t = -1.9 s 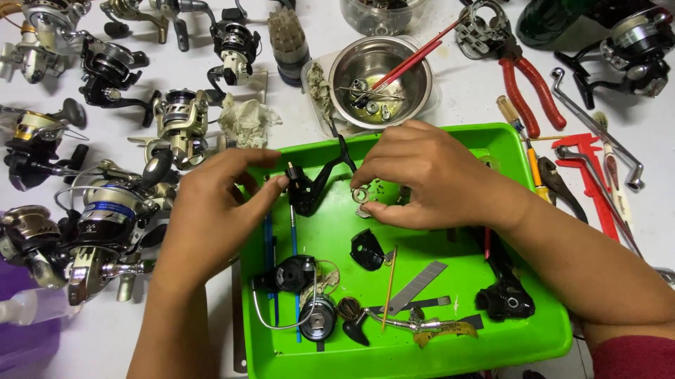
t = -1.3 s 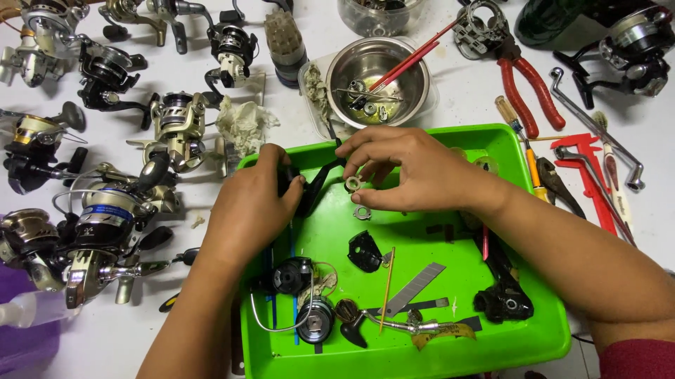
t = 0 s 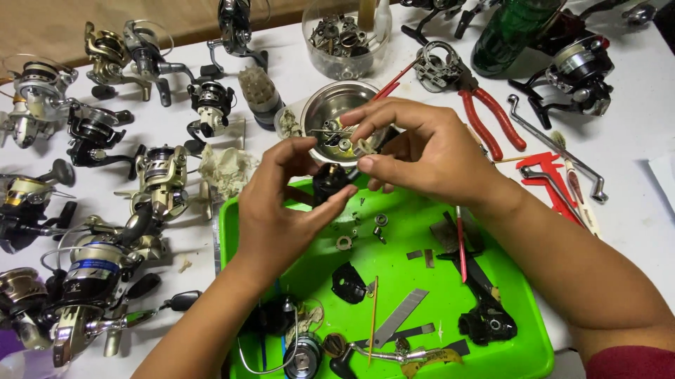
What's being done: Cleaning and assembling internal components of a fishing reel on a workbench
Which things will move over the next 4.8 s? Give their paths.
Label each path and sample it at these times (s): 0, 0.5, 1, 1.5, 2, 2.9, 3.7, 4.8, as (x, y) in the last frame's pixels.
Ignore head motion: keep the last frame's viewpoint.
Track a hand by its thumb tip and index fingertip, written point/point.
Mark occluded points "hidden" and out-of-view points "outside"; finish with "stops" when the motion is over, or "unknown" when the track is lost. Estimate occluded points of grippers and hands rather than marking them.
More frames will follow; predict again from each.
black fishing reel body: (330, 184) (330, 181) (330, 187) (342, 191) (353, 201) (315, 179) (312, 180) (307, 183)
cream clutch ring: (363, 148) (357, 146) (347, 144) (352, 136) (356, 134) (347, 167) (332, 182) (325, 187)
left hand: (351, 191)/(310, 145) (345, 186)/(315, 143) (350, 195)/(316, 157) (355, 219)/(339, 161) (366, 230)/(364, 182) (343, 197)/(333, 159) (331, 196)/(324, 160) (311, 193)/(305, 171)
right hand: (361, 165)/(356, 142) (353, 161)/(352, 139) (346, 164)/(343, 139) (346, 153)/(347, 125) (350, 153)/(354, 121) (347, 183)/(344, 153) (330, 195)/(332, 169) (324, 196)/(328, 176)

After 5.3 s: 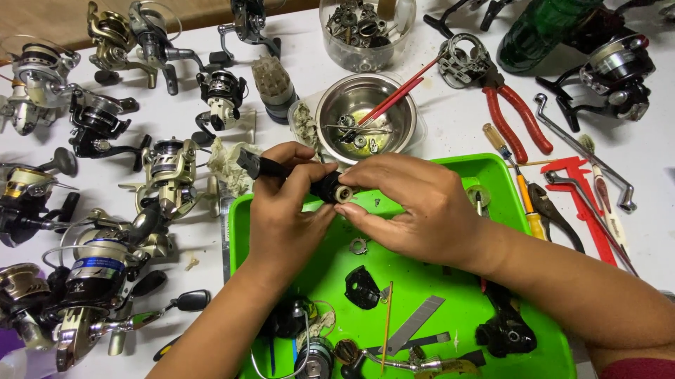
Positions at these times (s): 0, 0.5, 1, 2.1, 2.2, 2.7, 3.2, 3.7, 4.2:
left hand: (329, 197)/(330, 168) (342, 192)/(332, 169) (338, 194)/(332, 170) (334, 199)/(332, 171) (334, 201)/(333, 171) (330, 204)/(333, 173) (335, 202)/(334, 172) (338, 203)/(336, 173) (342, 197)/(336, 172)
right hand: (340, 202)/(345, 179) (338, 204)/(345, 178) (341, 204)/(349, 174) (346, 196)/(347, 179) (347, 194)/(348, 179) (350, 197)/(346, 179) stops

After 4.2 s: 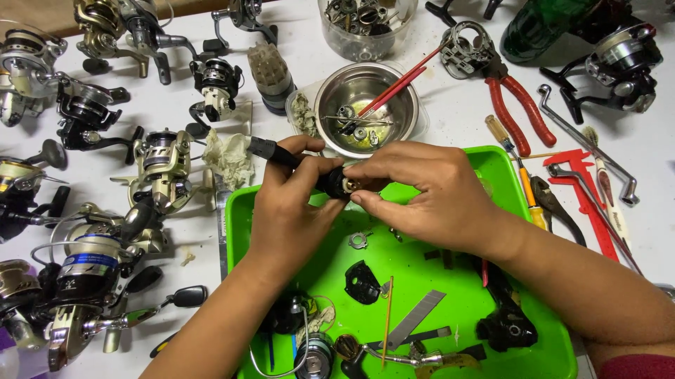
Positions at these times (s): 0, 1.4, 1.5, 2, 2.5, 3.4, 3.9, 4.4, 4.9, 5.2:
cream clutch ring: (349, 185) (333, 173) (334, 173) (335, 173) (334, 174) (340, 180) (345, 183) (350, 185) stops
small metal sleeve: (395, 234) hidden hidden hidden hidden (406, 188) (398, 180) (365, 191) (356, 188) (356, 188)
left hand: (342, 190)/(336, 164) (354, 186)/(336, 162) (355, 185)/(336, 162) (355, 186)/(337, 162) (356, 187)/(337, 163) (358, 193)/(341, 168) (357, 194)/(341, 168) (351, 197)/(342, 170) stops
right hand: (352, 194)/(346, 171) (412, 228)/(400, 231) (409, 230)/(398, 233) (400, 234)/(398, 235) (399, 236)/(393, 232) (410, 195)/(400, 181) (406, 185)/(398, 171) (371, 187)/(364, 178) (356, 191)/(358, 181) (356, 191)/(358, 180)

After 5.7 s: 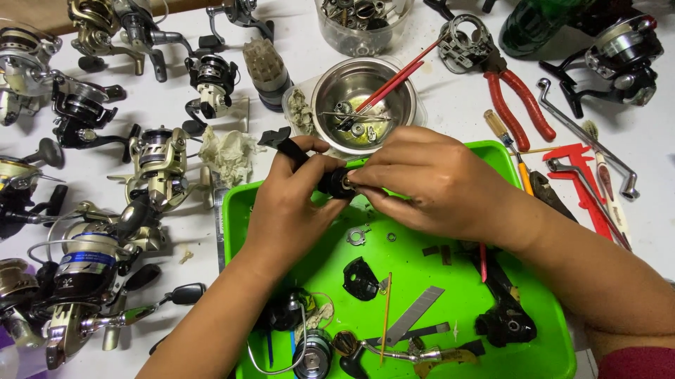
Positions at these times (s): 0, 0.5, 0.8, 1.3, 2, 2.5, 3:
left hand: (344, 193)/(338, 166) (345, 193)/(339, 166) (346, 192)/(340, 167) (344, 193)/(342, 167) (337, 202)/(340, 165) stops
right hand: (358, 189)/(350, 178) (361, 190)/(350, 183) (360, 189)/(351, 186) (359, 185)/(361, 174) (357, 182)/(366, 175) (354, 181)/(369, 175) (352, 177)/(363, 179)

